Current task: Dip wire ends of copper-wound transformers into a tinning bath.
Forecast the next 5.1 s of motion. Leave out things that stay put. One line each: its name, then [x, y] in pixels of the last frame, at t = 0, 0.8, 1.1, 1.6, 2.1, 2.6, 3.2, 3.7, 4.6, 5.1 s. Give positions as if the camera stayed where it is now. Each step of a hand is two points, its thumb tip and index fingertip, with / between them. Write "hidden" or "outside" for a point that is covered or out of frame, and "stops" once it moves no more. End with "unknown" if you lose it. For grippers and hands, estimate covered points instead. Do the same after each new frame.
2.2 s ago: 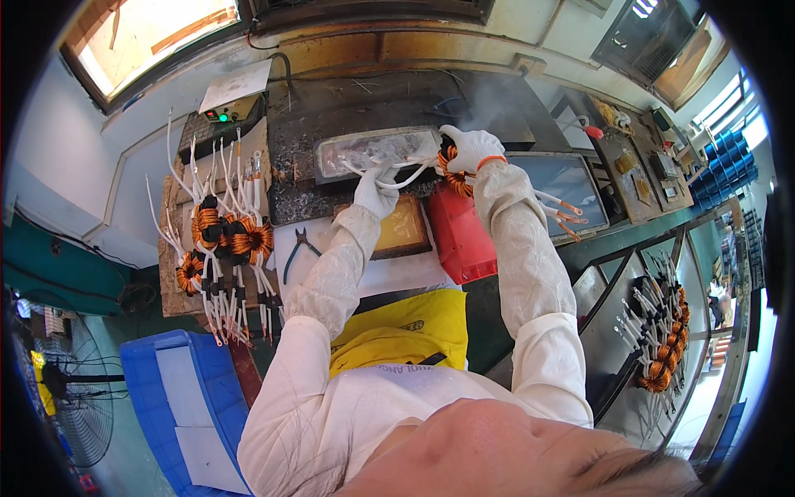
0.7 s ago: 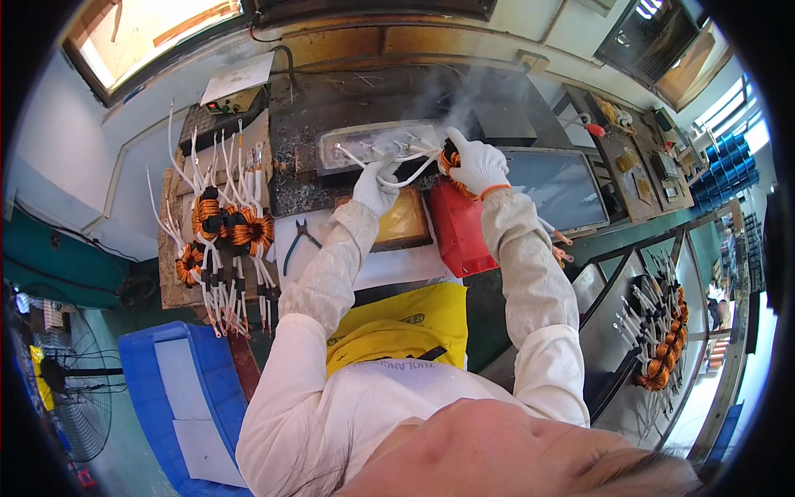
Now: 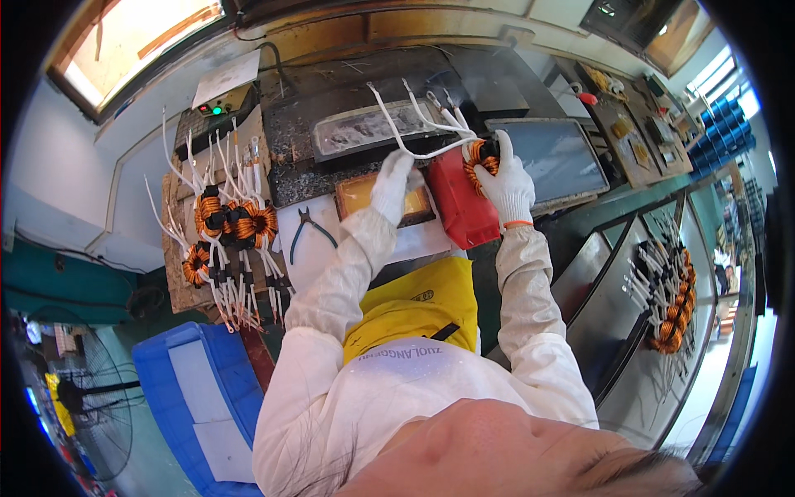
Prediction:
copper-wound toroidal transformer with white leads: [482, 162] [496, 176] [494, 175] [493, 173] [488, 173] [492, 174] [490, 175] [487, 172] [491, 176] [495, 177]
left hand: [404, 157]/[409, 153] [463, 245]/[472, 226] [460, 245]/[470, 225] [456, 245]/[465, 222] [482, 160]/[505, 142] [496, 137]/[506, 121] [458, 142]/[472, 114] [440, 105]/[433, 91] [415, 90]/[409, 76] [423, 136]/[424, 127]
right hand: [479, 170]/[500, 133] [493, 189]/[528, 168] [489, 191]/[524, 170] [484, 189]/[512, 165] stops

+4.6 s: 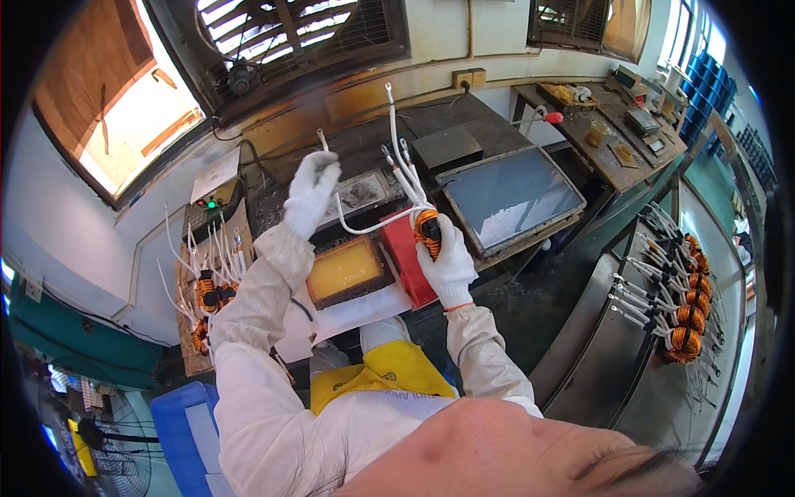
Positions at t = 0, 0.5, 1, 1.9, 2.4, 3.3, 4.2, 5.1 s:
copper-wound toroidal transformer with white leads: [429, 231] [431, 232] [433, 232] [427, 233] [434, 228] [429, 231] [434, 229] [421, 247]
left hand: [337, 170]/[335, 158] [347, 210]/[355, 201] [359, 214]/[368, 206] [359, 191]/[361, 194] [351, 150]/[353, 141] [418, 281]/[425, 278] [448, 328]/[453, 335] [369, 316]/[371, 327]
right hand: [424, 247]/[442, 215] [426, 248]/[447, 216] [428, 248]/[451, 217] [419, 249]/[432, 216] [430, 245]/[451, 214] [424, 248]/[444, 216] [420, 249]/[449, 218] [425, 226]/[441, 212]

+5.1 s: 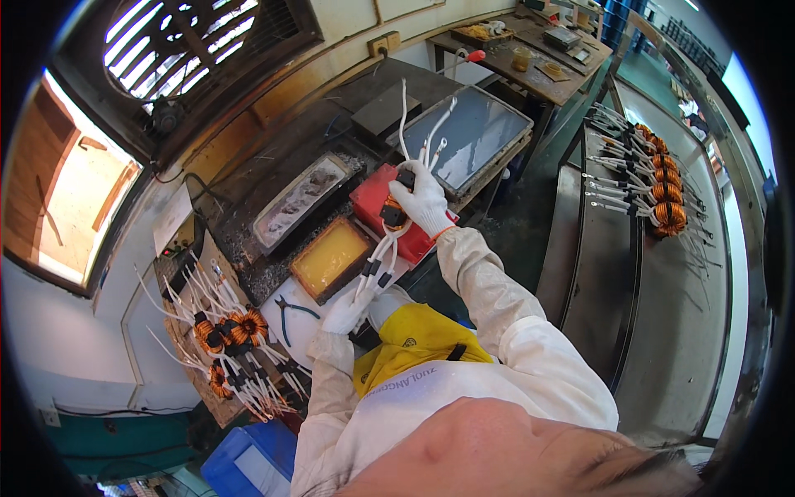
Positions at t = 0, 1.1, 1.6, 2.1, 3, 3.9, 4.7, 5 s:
copper-wound toroidal transformer with white leads: [396, 207] [407, 200] [406, 190] [406, 184] [398, 209] [405, 208] [407, 193] [404, 195]
left hand: [371, 291]/[377, 302] [349, 270]/[342, 271] [342, 246]/[331, 247] [339, 232]/[327, 240] [364, 295]/[353, 281] [377, 302]/[369, 285] [353, 291]/[351, 265] [353, 294]/[349, 268]
right hand: [394, 185]/[404, 169] [420, 172]/[425, 172] [416, 162]/[426, 162] [417, 155]/[424, 158] [423, 199]/[425, 186] [421, 171]/[417, 175] [438, 170]/[433, 160] [461, 191]/[457, 182]

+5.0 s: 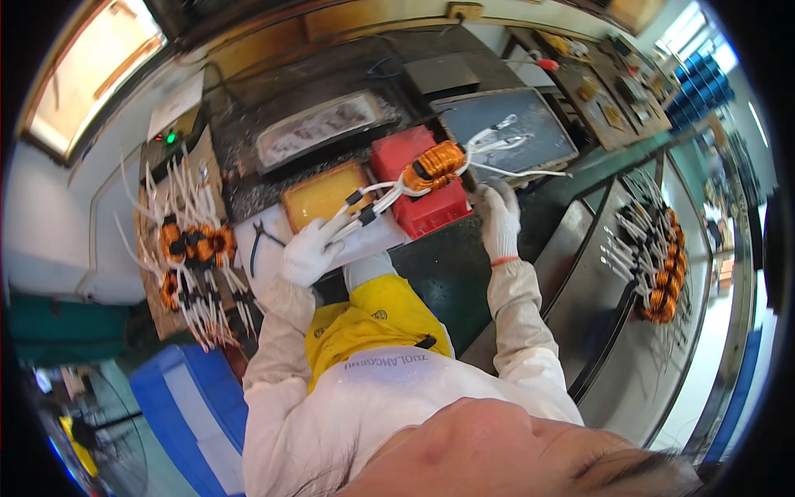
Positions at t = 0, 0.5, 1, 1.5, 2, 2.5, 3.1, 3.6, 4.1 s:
copper-wound toroidal transformer with white leads: [434, 168] [419, 174] [413, 174] [414, 173] [416, 172] [414, 167] [416, 171] stops
left hand: [341, 247]/[347, 219] [306, 278]/[300, 263] [322, 417]/[320, 416] [328, 419]/[328, 414] [335, 422]/[337, 412] [325, 411]/[325, 408] [313, 230]/[306, 231] [302, 226]/[302, 218] [304, 223]/[305, 216]
right hand: [490, 189]/[489, 178] [415, 148]/[419, 146] [411, 145]/[417, 145] [411, 141]/[417, 142] [413, 143]/[418, 144] [413, 140]/[420, 138] [416, 143]/[421, 145] [423, 144]/[428, 143] [424, 144]/[429, 144]

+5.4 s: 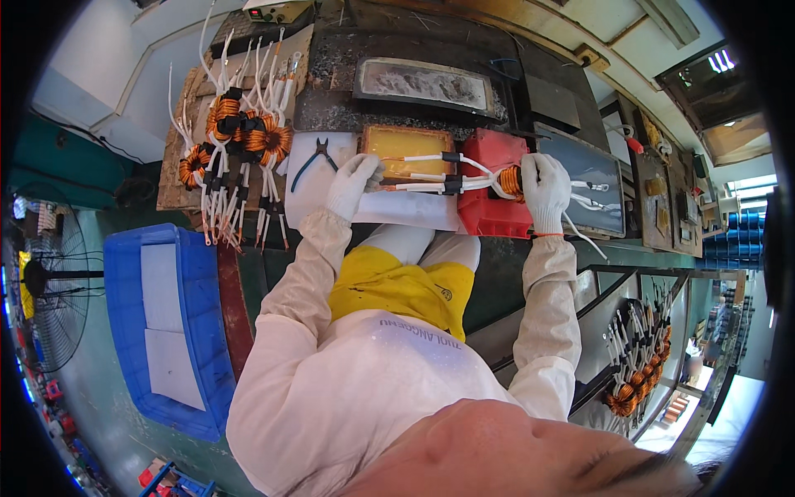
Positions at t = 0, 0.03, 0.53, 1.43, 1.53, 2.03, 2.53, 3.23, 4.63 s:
left hand: [373, 157]/[380, 167] [373, 156]/[381, 166] [376, 152]/[385, 164] [381, 157]/[381, 153] [374, 162]/[373, 157] [461, 172]/[465, 164] [476, 165]/[477, 161] [476, 168]/[475, 163] [404, 136]/[398, 132]
right hand: [528, 159]/[529, 163] [528, 159]/[530, 163] [529, 159]/[531, 163] [527, 154]/[530, 160] [526, 152]/[529, 158] [525, 152]/[528, 154] [527, 190]/[528, 151] stops

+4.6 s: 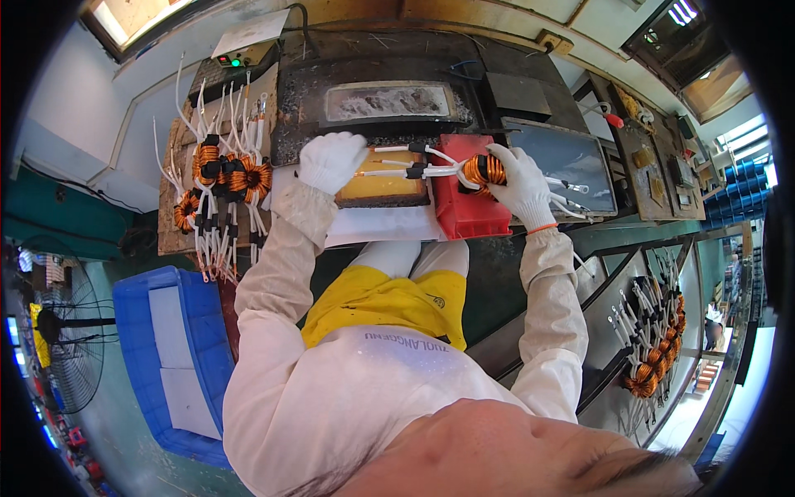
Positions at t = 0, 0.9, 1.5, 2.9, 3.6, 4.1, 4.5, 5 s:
copper-wound toroidal transformer with white leads: [482, 171] [485, 169] [485, 169] [475, 167] [475, 166] [484, 171] [486, 171] [483, 154]
left hand: [367, 157]/[361, 153] [447, 167]/[443, 164] [447, 168]/[443, 165] [439, 173]/[440, 168] [437, 174]/[437, 168] [445, 170]/[444, 167] [454, 164]/[450, 161] [458, 139]/[455, 139]

